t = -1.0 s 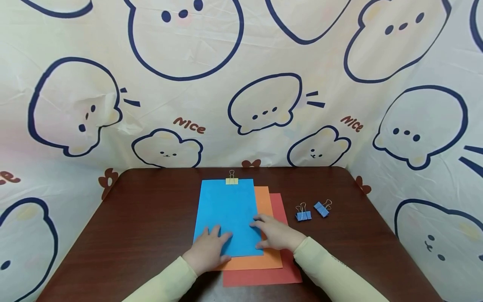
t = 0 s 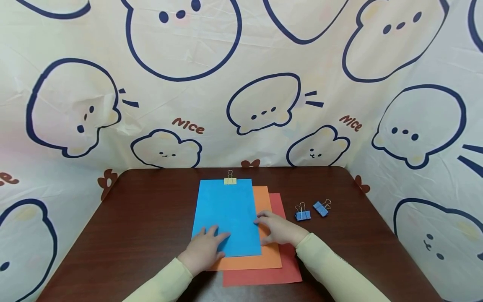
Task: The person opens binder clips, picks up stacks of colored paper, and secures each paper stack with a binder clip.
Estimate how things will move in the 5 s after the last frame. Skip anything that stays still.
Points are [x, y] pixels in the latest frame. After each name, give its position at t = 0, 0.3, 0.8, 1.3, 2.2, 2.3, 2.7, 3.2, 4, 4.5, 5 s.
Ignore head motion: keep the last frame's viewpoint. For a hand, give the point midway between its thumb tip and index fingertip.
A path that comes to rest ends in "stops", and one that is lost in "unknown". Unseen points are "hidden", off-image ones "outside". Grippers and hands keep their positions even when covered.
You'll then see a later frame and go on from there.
blue paper stack with yellow binder clip: [226, 216] [223, 216] [219, 216] [213, 215] [200, 214] [199, 214] [193, 213] [184, 212] [173, 211] [167, 210] [164, 210]
left hand: [223, 244] [219, 245] [215, 244] [208, 243] [195, 241] [194, 241] [189, 239] [180, 237] [169, 235] [162, 233] [160, 233]

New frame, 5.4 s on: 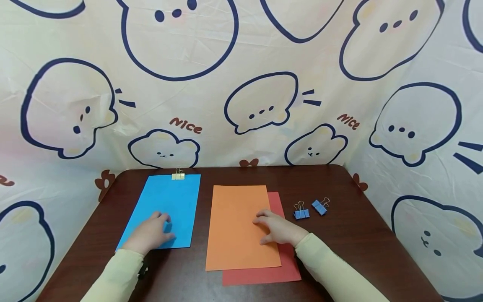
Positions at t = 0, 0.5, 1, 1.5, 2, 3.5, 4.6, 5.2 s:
blue paper stack with yellow binder clip: [162, 211] [162, 210] [156, 210] [148, 208] [142, 207] [133, 207] stops
left hand: [168, 229] [180, 234] [173, 234] [165, 231] [160, 230] [150, 229] stops

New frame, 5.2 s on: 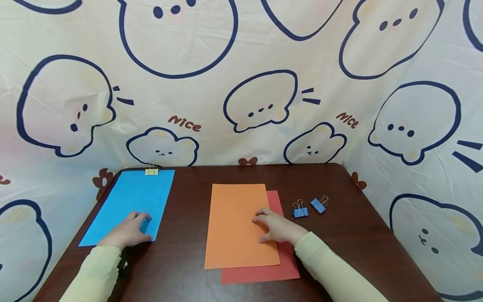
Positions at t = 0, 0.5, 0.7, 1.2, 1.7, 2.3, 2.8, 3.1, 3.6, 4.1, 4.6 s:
left hand: [148, 227] [148, 227] [148, 226] [168, 227] [196, 244] [210, 246] [215, 251] stops

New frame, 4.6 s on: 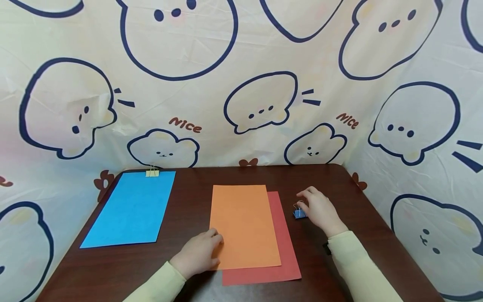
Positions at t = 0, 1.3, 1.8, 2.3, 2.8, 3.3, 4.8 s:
right hand: [293, 200] [294, 206] [294, 208] [295, 208] [295, 209] [293, 215] [291, 215]

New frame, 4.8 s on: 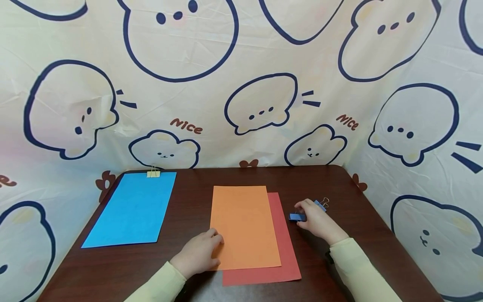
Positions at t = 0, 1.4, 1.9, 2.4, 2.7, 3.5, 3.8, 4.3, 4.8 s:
left hand: [216, 254] [219, 224] [218, 219] [219, 218] [219, 217] [217, 211] stops

